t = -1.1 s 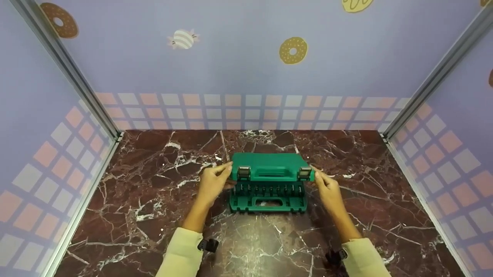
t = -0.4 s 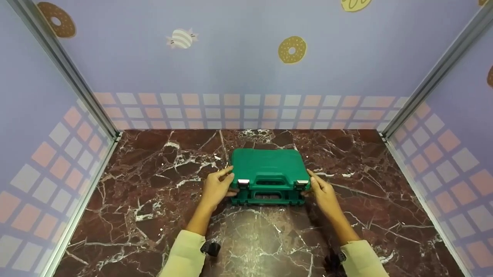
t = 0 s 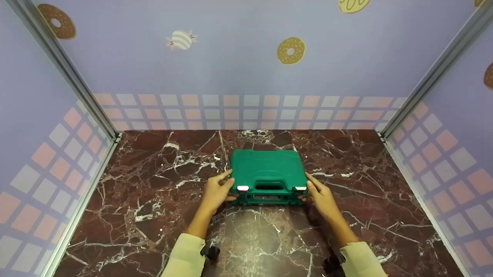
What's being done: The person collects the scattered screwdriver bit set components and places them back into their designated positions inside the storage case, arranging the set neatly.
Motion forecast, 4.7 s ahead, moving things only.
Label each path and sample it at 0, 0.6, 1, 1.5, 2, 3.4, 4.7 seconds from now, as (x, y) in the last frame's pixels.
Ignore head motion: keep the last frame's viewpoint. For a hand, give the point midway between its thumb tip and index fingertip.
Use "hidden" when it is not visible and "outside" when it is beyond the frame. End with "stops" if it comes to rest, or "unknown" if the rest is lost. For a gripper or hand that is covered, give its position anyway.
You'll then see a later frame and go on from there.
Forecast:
left hand: (231, 170) (232, 175) (233, 179) (235, 183) stops
right hand: (304, 174) (301, 178) (301, 179) (298, 187) (298, 190) stops

